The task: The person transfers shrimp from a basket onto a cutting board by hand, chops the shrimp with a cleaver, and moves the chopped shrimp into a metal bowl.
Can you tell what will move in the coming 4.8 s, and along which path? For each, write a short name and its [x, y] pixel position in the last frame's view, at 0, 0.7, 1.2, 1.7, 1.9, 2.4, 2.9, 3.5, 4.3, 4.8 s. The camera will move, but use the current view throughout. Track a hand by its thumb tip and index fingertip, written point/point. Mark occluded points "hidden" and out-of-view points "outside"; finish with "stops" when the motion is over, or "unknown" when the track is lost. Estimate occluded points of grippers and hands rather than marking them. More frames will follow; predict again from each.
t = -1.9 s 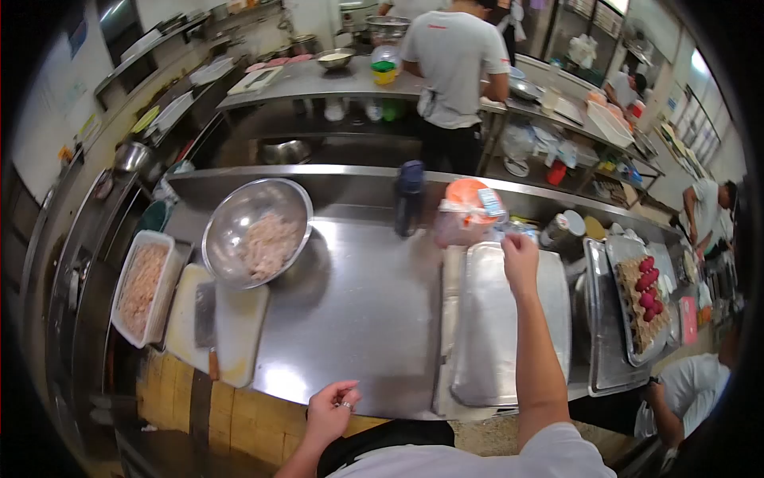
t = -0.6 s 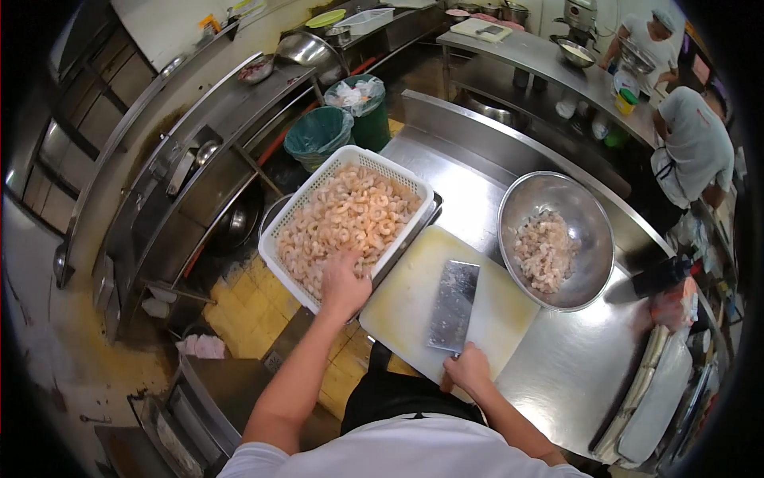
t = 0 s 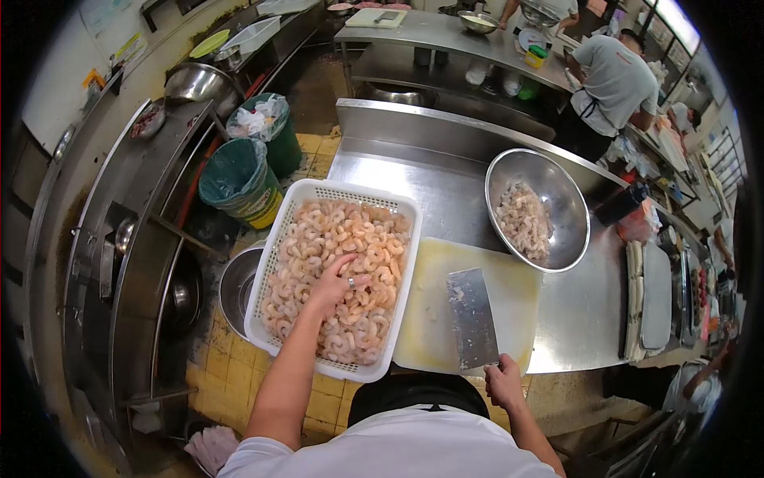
steel cleaver: [473, 319] [501, 326] [531, 326] [531, 324] [530, 325] [536, 330] [542, 326] [537, 328] [547, 328] [536, 325]
bunch of peeled shrimp: hidden [349, 273] [499, 309] [495, 307] [495, 307] [495, 307] [495, 307] [495, 307] [494, 307] [473, 305]
left hand: [371, 279]/[358, 257] [352, 256]/[351, 241] [494, 303]/[491, 286] [402, 265]/[383, 252] [386, 260]/[386, 259] [438, 251]/[438, 243] [480, 282]/[473, 265] [386, 241]/[383, 235] [484, 299]/[476, 289] [452, 325]/[447, 307]
right hand: [487, 367]/[490, 366] [498, 371]/[501, 372] [526, 364]/[527, 364] [522, 366]/[524, 364] [519, 367]/[521, 366] [523, 372]/[524, 369] [530, 370]/[532, 360] [528, 369]/[531, 360] [533, 369]/[535, 359] [531, 367]/[531, 353]

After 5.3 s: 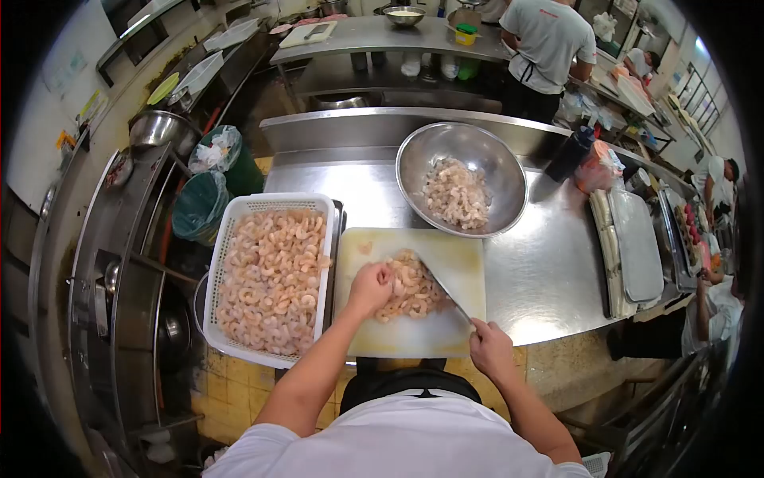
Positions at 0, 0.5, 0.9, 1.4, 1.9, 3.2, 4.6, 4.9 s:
steel cleaver: [446, 290] [463, 292] [466, 292] [420, 258] [420, 280] [434, 269] [429, 278] [420, 268]
bunch of peeled shrimp: [408, 288] [408, 287] [402, 286] [395, 296] [395, 296] [401, 294] [405, 298] [404, 300]
left hand: [393, 280]/[387, 275] [395, 312]/[401, 298] [412, 312]/[420, 301] [313, 264]/[302, 251] [298, 263]/[296, 260] [385, 280]/[383, 269] [390, 287]/[382, 273] [400, 289]/[391, 274]
right hand: [476, 332]/[473, 320] [488, 339]/[487, 326] [487, 339]/[487, 325] [460, 304]/[455, 288] [458, 322]/[453, 308] [463, 311]/[462, 295] [450, 323]/[454, 324] [440, 311]/[445, 311]

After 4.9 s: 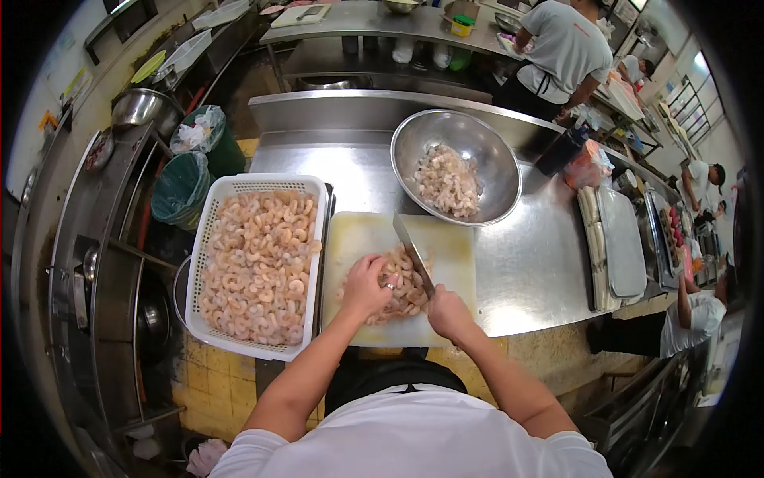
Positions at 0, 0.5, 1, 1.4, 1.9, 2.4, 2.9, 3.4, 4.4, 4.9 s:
left hand: [394, 276]/[385, 261] [392, 281]/[380, 266] [385, 274]/[372, 257] [386, 263]/[379, 253] [374, 267]/[366, 256] [375, 267]/[366, 260] [401, 332]/[401, 329] [399, 325]/[402, 321] [362, 245]/[356, 234] [377, 263]/[373, 258]
right hand: [434, 300]/[439, 300] [436, 306]/[439, 305] [421, 300]/[427, 300] [438, 302]/[442, 300] [435, 301]/[437, 300] [424, 301]/[431, 300] [440, 304]/[451, 308] [446, 304]/[459, 309] [456, 311]/[467, 316] [442, 302]/[454, 308]

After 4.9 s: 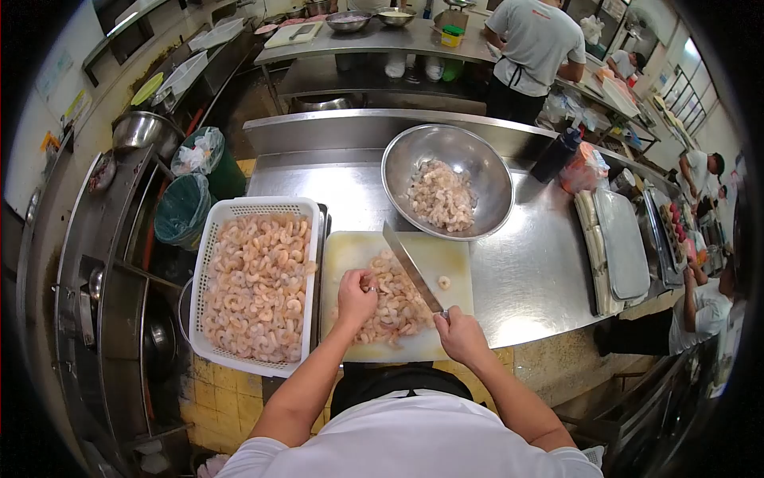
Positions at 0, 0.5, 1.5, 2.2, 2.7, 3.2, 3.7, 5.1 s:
steel cleaver: [412, 269] [395, 274] [384, 275] [397, 269] [390, 277] [393, 270] [405, 277] [397, 271]
left hand: [372, 281]/[368, 276] [364, 283]/[358, 277] [343, 288]/[340, 279] [363, 273]/[360, 268] [360, 284]/[357, 281] [357, 283]/[354, 278] [358, 284]/[354, 278] [375, 299]/[367, 286]
right hand: [436, 317]/[449, 322] [421, 312]/[436, 314] [413, 316]/[426, 318] [421, 312]/[435, 316] [413, 318]/[426, 316] [425, 316]/[439, 319] [439, 319]/[451, 320] [424, 317]/[439, 319]

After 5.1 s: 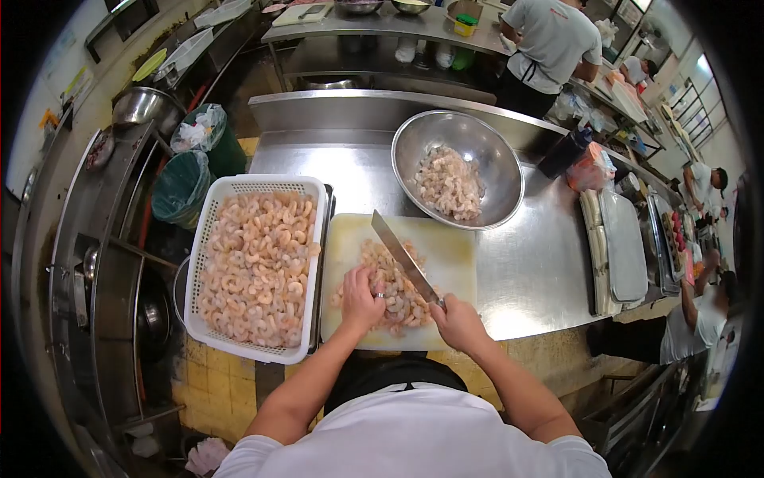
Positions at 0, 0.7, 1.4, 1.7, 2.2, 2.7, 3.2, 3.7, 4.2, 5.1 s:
steel cleaver: [405, 257] [404, 256] [415, 261] [402, 262] [419, 271] [426, 263] [422, 284] [411, 263] [437, 267] [422, 271]
left hand: [380, 284]/[372, 271] [377, 283]/[368, 271] [365, 343]/[369, 333] [363, 341]/[367, 332] [394, 316]/[398, 312] [416, 327]/[415, 320] [410, 317]/[407, 312] [381, 300]/[374, 289] stops
right hand: [431, 306]/[445, 309] [427, 308]/[439, 314] [440, 313]/[452, 318] [426, 314]/[438, 316] [439, 325]/[452, 329] [449, 308]/[462, 313] [441, 336]/[452, 341] [435, 313]/[449, 319] [460, 321]/[470, 328] [446, 319]/[459, 324]

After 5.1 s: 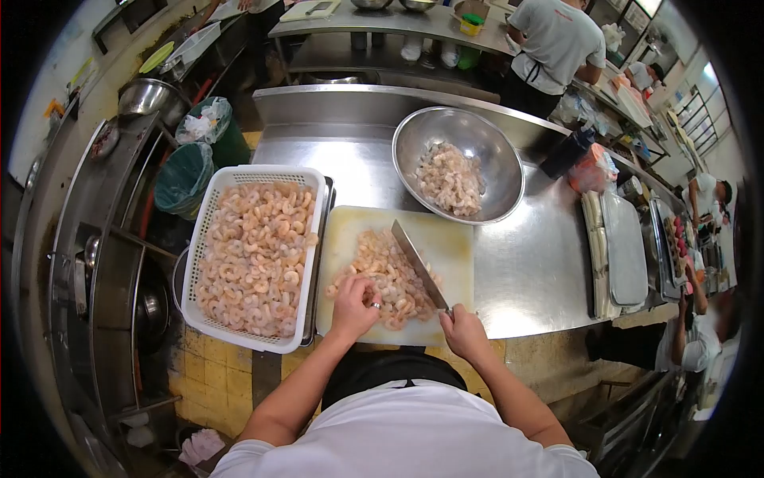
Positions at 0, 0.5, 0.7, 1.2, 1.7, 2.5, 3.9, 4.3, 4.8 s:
steel cleaver: [419, 265] [398, 265] [390, 257] [400, 265] [414, 260] [396, 254] [405, 262] [424, 255] [415, 269]
left hand: [377, 296]/[371, 285] [374, 274]/[361, 259] [366, 271]/[353, 255] [363, 262]/[355, 253] [365, 245]/[360, 236] [360, 267]/[356, 256] [405, 332]/[400, 321] [407, 312]/[402, 308] [371, 300]/[358, 283]
right hand: [441, 314]/[454, 320] [424, 319]/[437, 322] [416, 307]/[430, 312] [425, 309]/[438, 315] [435, 312]/[446, 319] [422, 312]/[435, 312] [435, 308]/[448, 310] [445, 312]/[457, 317] [432, 324]/[444, 329]

